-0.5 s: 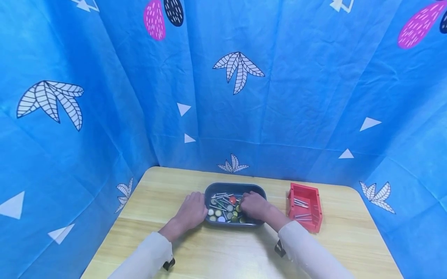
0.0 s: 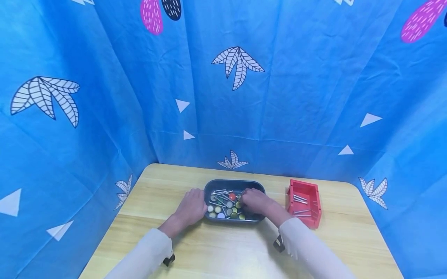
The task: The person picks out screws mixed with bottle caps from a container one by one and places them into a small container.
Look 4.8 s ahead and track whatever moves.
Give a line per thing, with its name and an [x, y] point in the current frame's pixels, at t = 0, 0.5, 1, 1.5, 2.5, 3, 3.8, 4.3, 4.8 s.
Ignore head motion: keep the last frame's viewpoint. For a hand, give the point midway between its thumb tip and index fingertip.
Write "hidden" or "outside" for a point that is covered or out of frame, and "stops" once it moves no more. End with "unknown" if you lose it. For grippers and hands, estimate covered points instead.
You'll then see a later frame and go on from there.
long silver screw: hidden hidden [234, 208] [233, 208] [240, 204] [246, 200] [266, 191] [284, 188] [297, 190]
right hand: [241, 208] [235, 216] [236, 216] [233, 214] [242, 204] [249, 200] [270, 193] [289, 192] [302, 193]

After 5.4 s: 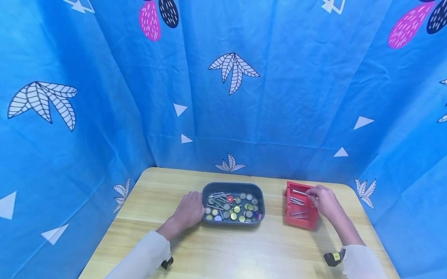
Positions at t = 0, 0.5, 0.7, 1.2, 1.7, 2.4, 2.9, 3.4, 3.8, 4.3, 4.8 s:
right hand: [305, 197] [303, 196] [302, 197] [301, 201] [300, 201] [296, 189] [276, 183] [253, 194] [245, 202] [240, 206] [238, 207]

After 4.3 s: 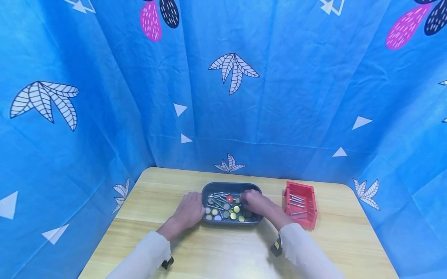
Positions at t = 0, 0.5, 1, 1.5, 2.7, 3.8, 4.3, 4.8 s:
long silver screw: hidden hidden hidden [237, 201] [242, 201] [267, 193] [282, 193] [296, 194]
right hand: [239, 205] [238, 207] [236, 208] [237, 209] [242, 202] [266, 195] [282, 194] [297, 195]

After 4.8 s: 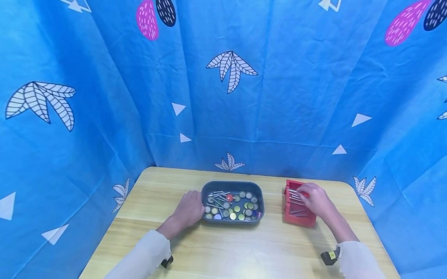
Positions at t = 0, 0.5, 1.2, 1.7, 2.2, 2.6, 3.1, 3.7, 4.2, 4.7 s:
right hand: [297, 193] [299, 195] [297, 200] [299, 202] [296, 192] [277, 184] [254, 190] [230, 200] [220, 204] [218, 207]

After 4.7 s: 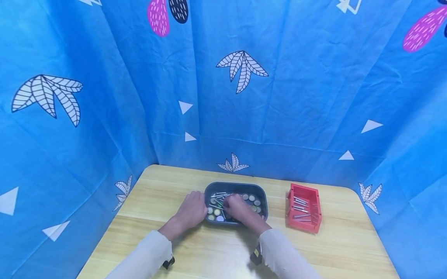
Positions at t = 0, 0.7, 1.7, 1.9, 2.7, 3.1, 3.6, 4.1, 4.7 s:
long silver screw: [221, 204] [221, 205] [227, 201] [232, 200] [256, 199] [271, 196] [292, 198] [302, 199] [303, 198]
right hand: [221, 209] [222, 210] [229, 202] [235, 201] [258, 200] [274, 199] [294, 201] [306, 201] [307, 201]

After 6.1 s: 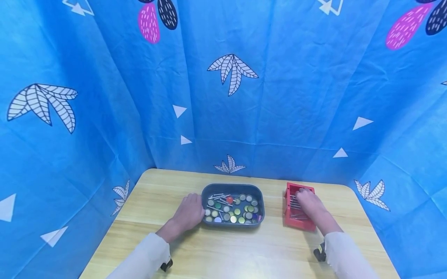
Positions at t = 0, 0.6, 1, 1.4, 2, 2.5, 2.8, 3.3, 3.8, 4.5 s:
right hand: [298, 201] [296, 186] [283, 185] [260, 183] [225, 202] [217, 211] [216, 212] [218, 212] [219, 213] [225, 205]

